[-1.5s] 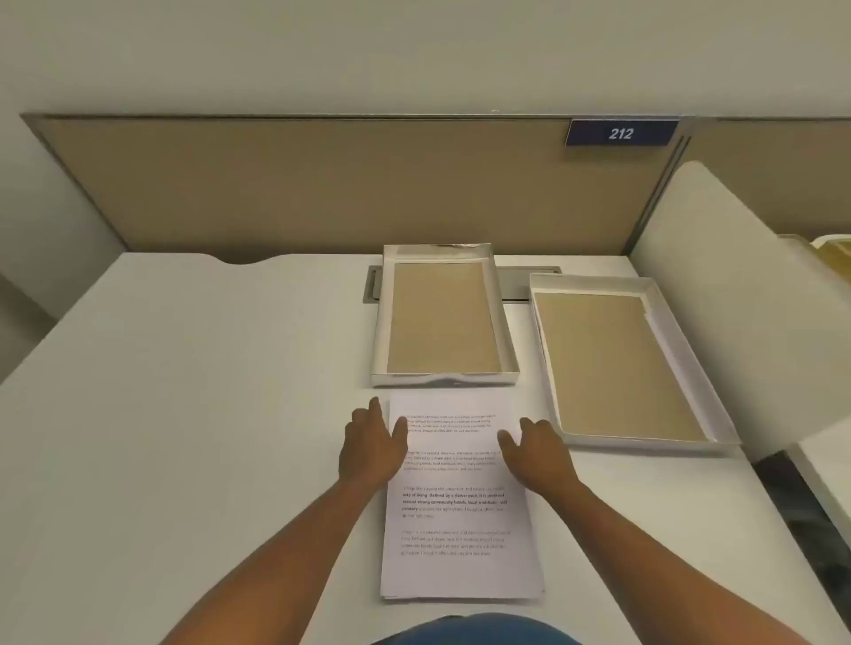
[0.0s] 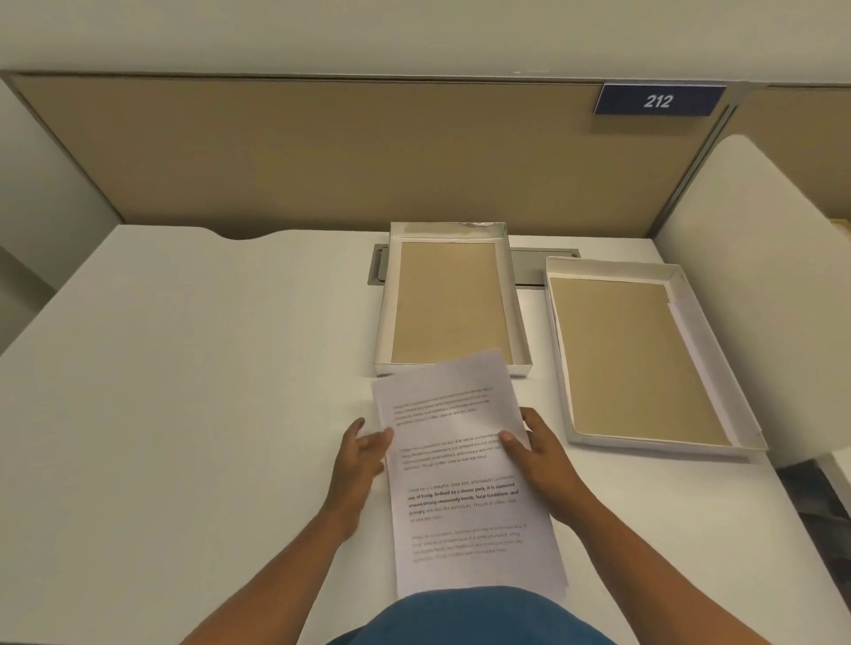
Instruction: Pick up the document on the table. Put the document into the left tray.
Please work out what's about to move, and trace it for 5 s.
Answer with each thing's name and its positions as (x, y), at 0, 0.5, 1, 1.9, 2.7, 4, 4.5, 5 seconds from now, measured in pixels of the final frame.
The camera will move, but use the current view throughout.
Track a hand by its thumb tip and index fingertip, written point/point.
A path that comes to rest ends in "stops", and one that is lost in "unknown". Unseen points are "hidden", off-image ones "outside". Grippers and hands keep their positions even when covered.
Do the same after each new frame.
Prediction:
stack of printed white paper: (460, 472) (476, 403) (471, 425) (473, 403) (457, 293) (454, 299) stops
left hand: (392, 429)/(367, 418) (431, 391)/(436, 386) (436, 437)/(425, 418) (432, 443)/(426, 429) (438, 324)/(431, 323) (421, 362)/(400, 334) (433, 313)/(396, 271) (415, 255)/(402, 230)
right hand: (500, 431)/(501, 418) (537, 387)/(532, 370) (518, 429)/(515, 409) (507, 444)/(506, 425) (493, 309)/(499, 310) (497, 359)/(507, 308) (482, 297)/(512, 265) (498, 246)/(500, 248)

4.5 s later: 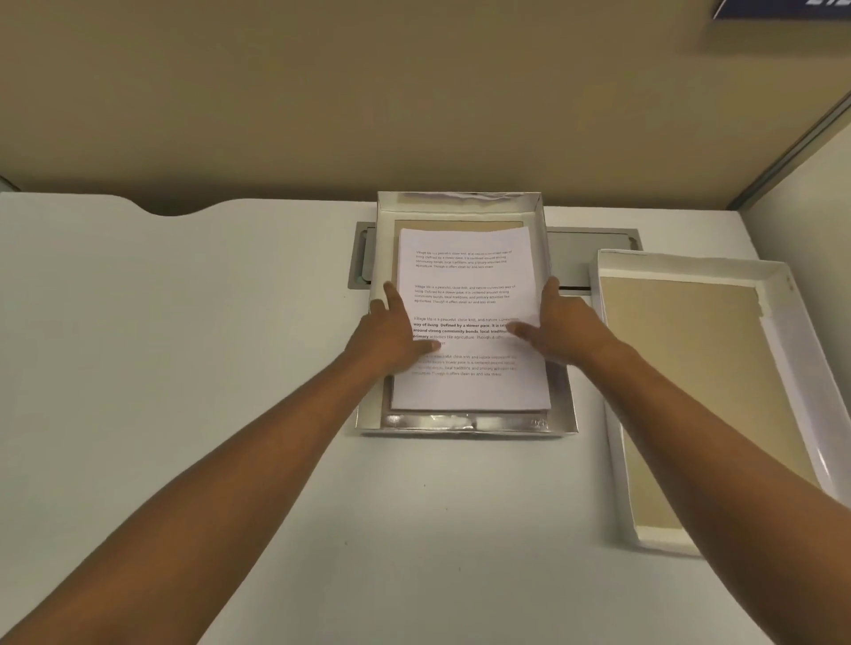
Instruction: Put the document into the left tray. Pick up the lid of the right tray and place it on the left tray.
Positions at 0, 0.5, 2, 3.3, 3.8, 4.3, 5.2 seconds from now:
white cardboard lid with floral sides: (725, 392) (725, 392) (732, 404) (504, 234) (473, 269) (463, 294) (467, 347)
left hand: (439, 345)/(387, 279) (412, 246)/(394, 206) (462, 339)/(425, 291) (349, 343)/(386, 360) (349, 330)/(357, 353) (352, 349)/(361, 383) (372, 446)/(356, 480)
right hand: (509, 325)/(554, 273) (532, 234)/(532, 233) (606, 465)/(633, 448) (679, 322)/(639, 324) (582, 328)/(597, 316) (569, 356)/(573, 351) (566, 464)/(578, 485)

